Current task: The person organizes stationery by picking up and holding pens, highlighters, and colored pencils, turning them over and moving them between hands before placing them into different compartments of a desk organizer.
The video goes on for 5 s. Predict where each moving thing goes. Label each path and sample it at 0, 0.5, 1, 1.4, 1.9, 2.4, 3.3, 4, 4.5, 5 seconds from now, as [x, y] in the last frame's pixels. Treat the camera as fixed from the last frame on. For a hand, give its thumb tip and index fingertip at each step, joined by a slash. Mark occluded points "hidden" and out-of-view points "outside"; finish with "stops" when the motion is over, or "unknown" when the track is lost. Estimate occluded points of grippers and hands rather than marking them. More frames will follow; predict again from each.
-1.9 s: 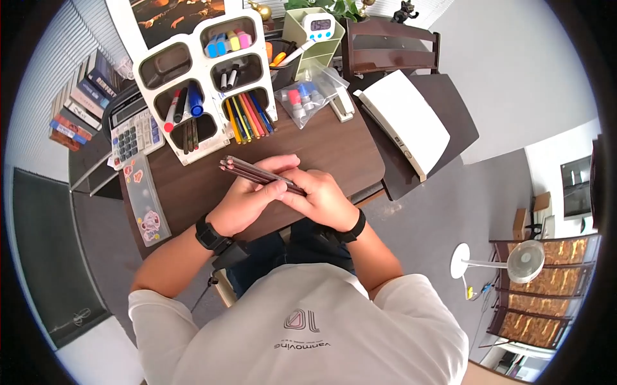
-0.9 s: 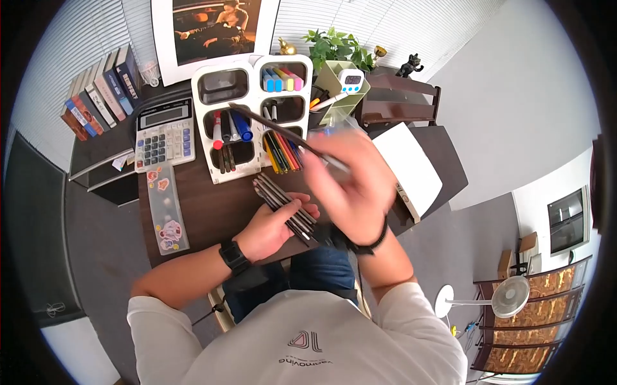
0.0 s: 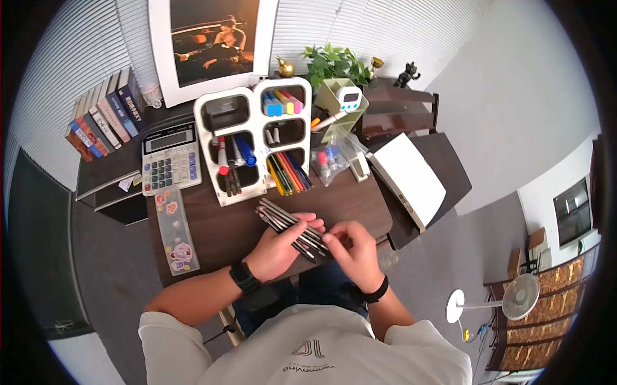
bunch of dark pencils: [292, 229] [292, 230] [292, 230] [293, 230] [290, 230] [293, 231] [298, 235] [292, 234] [304, 248] [305, 249]
gray drawing pencil: [292, 220] [338, 222] [224, 130] [216, 129] [219, 129] [219, 129] hidden hidden hidden hidden
gray drawing pencil: hidden hidden hidden hidden [295, 224] [339, 215] [214, 128] [219, 129] [219, 129] hidden
dark brown drawing pencil: hidden hidden hidden hidden hidden hidden hidden [304, 234] [283, 149] [222, 129]
left hand: [301, 222]/[313, 214] [297, 218]/[309, 208] [301, 221]/[314, 217] [301, 223]/[314, 214] [299, 219]/[313, 213] [297, 220]/[313, 211] [302, 227]/[315, 222] [301, 221]/[315, 212] [305, 245]/[320, 232] [310, 236]/[320, 232]
right hand: [325, 240]/[330, 235] [353, 231]/[354, 220] [236, 145]/[234, 128] [223, 151]/[219, 127] [322, 247]/[327, 241] [355, 230]/[357, 219] [218, 151]/[220, 128] [326, 247]/[328, 240] [294, 162]/[294, 141] [231, 144]/[229, 127]

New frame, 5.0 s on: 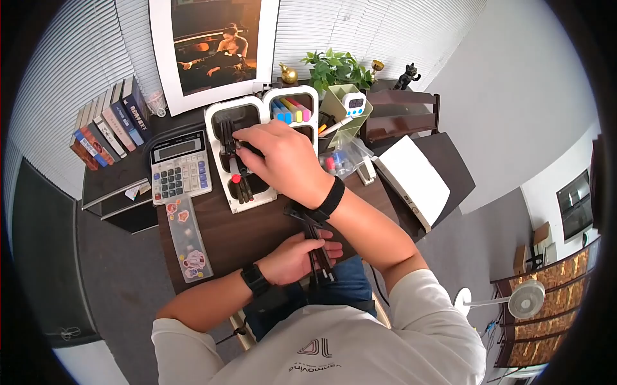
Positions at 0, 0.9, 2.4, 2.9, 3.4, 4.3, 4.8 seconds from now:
bunch of dark pencils: [317, 252] [309, 240] [314, 239] [312, 250] [315, 250] [317, 235] hidden
gray drawing pencil: hidden [342, 236] [233, 136] hidden hidden hidden hidden
black drawing pencil: hidden hidden [319, 241] [288, 150] [241, 138] stops
dark pencil with white end: hidden hidden hidden hidden hidden [321, 234] [361, 200]
left hand: [321, 240]/[331, 235] [311, 229]/[320, 217] [310, 224]/[330, 220] [306, 224]/[324, 237] [306, 226]/[321, 232] [312, 228]/[328, 230] [310, 225]/[326, 221]
right hand: [245, 152]/[241, 136] [372, 242]/[375, 234] [342, 259]/[347, 254] [310, 172]/[311, 152] [254, 149]/[252, 133] [353, 240]/[351, 234] [370, 212]/[375, 201]

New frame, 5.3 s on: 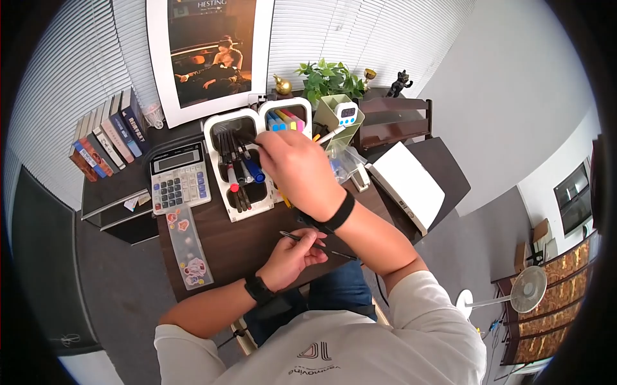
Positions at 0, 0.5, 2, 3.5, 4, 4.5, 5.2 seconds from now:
gray drawing pencil: [317, 246] [317, 246] [245, 145] [249, 144] hidden hidden hidden
bunch of colored pencils: hidden hidden hidden [298, 188] [289, 219] [311, 245] [299, 240]
left hand: [310, 233]/[321, 236] [311, 234]/[322, 236] [318, 242]/[334, 245] [273, 206]/[290, 199] [310, 233]/[314, 239] [317, 246]/[318, 232] [314, 246]/[316, 210]
right hand: [266, 153]/[262, 142] [259, 153]/[257, 143] [253, 158]/[251, 143] [303, 214]/[301, 198] [308, 280]/[307, 264] [301, 244]/[303, 229] [306, 246]/[307, 230]

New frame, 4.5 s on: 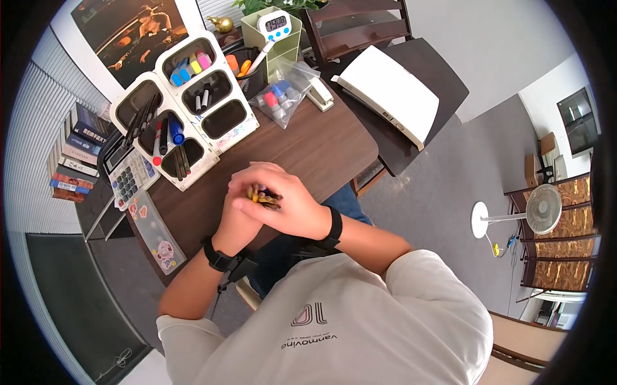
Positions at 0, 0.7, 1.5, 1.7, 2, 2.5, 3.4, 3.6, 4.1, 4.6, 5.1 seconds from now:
bunch of colored pencils: [262, 196] [250, 192] [237, 181] [224, 184] [250, 203] [212, 190] [223, 194] [226, 192] [215, 184] stops
dark brown colored pencil: hidden hidden [247, 167] [265, 167] [288, 142] [219, 139] stops
blue colored pencil: hidden hidden [251, 176] [234, 174] hidden hidden [260, 172] [268, 140] [229, 131] [223, 129] [222, 135]
orange colored pencil: hidden hidden hidden hidden hidden hidden [225, 184] [225, 181] [216, 176] stops
dark green colored pencil: hidden hidden hidden hidden hidden hidden [221, 189] [219, 186] [215, 179] stops
left hand: [274, 194]/[271, 178] [267, 197]/[256, 154] [237, 171]/[249, 159] [231, 173]/[238, 160] [263, 185]/[266, 179] [231, 178]/[234, 169] [244, 179]/[250, 169] [246, 183]/[252, 179] [241, 180]/[246, 174] [236, 180]/[240, 173] [237, 177]/[241, 171]
right hand: [239, 205]/[236, 186] [261, 197]/[256, 178] [289, 176]/[287, 169] [310, 165]/[306, 157] [306, 146]/[305, 137] [233, 155]/[229, 139] [299, 174]/[299, 162] [303, 155]/[305, 141] [247, 158]/[242, 140] [244, 157]/[235, 139] [363, 338]/[365, 352]

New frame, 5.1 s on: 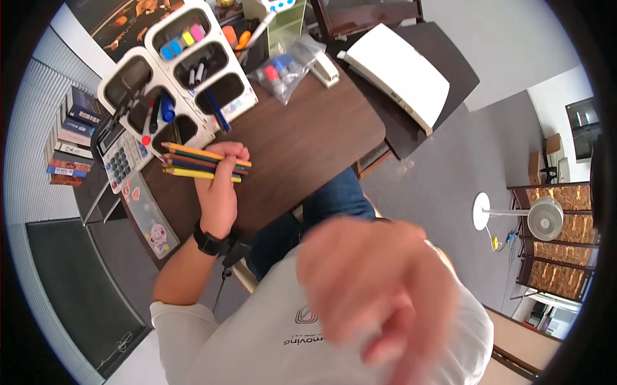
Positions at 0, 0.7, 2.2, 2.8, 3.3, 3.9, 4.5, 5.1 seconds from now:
bunch of colored pencils: [205, 164] [208, 175] [215, 175] [219, 164] [211, 167] [215, 178] [220, 165] [209, 167]
orange colored pencil: [206, 154] [214, 162] [223, 109] stops
dark green colored pencil: [203, 159] [210, 167] [227, 163] [242, 112] [231, 114] [227, 109] stops
reddish brown colored pencil: [203, 164] [208, 174] [216, 171] [219, 166] [222, 161] [253, 160] [239, 98] [228, 104]
navy blue colored pencil: hidden [208, 180] [216, 177] [225, 150] [214, 164] [219, 169] [215, 161] [211, 154]
pink colored pencil: hidden hidden hidden [215, 162] [202, 165] [212, 178] [225, 159] [205, 157]
left hand: [232, 156]/[237, 150] [229, 158]/[250, 148] [240, 161]/[250, 140] [248, 158]/[252, 153] [225, 153]/[239, 153] [235, 161]/[245, 143] [239, 155]/[246, 144] [225, 153]/[237, 148]
right hand: [362, 357]/[363, 377] [264, 174]/[265, 163] [271, 170]/[270, 161] [258, 137]/[249, 115] [248, 136]/[237, 116] [275, 170]/[270, 155] [257, 127]/[253, 101] [242, 126]/[233, 107]

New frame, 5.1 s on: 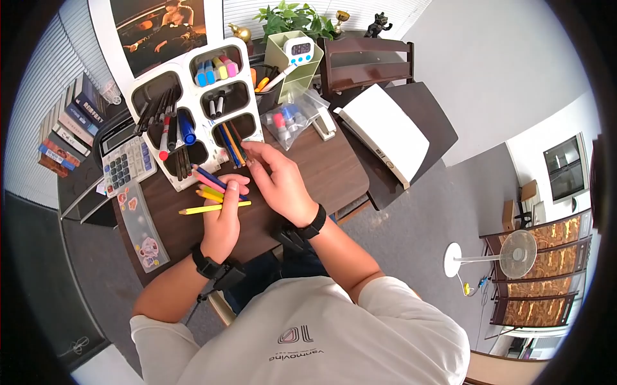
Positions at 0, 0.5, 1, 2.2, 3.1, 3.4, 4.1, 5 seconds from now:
bunch of colored pencils: [217, 193] [222, 197] [236, 198] [227, 202] [221, 200] [225, 206] [222, 203] [229, 207]
navy blue colored pencil: [220, 183] [229, 190] [287, 150] [244, 140] stops
pink colored pencil: [212, 184] [219, 191] [239, 184] [269, 185] [251, 138] stops
olive green colored pencil: [217, 193] [221, 199] hidden [228, 199] [224, 197] [275, 152] [260, 143] [259, 137]
left hand: [234, 184]/[244, 181] [242, 189]/[256, 188] [252, 193]/[261, 189] [243, 189]/[264, 189] [241, 190]/[261, 194] [243, 193]/[264, 191] [236, 184]/[258, 181] [228, 193]/[268, 190]
right hand: [253, 163]/[248, 144] [263, 209]/[262, 203] [308, 172]/[311, 157] [310, 185]/[311, 178] [266, 215]/[266, 205] [302, 187]/[294, 181] [273, 167]/[274, 166] [277, 223]/[272, 212]

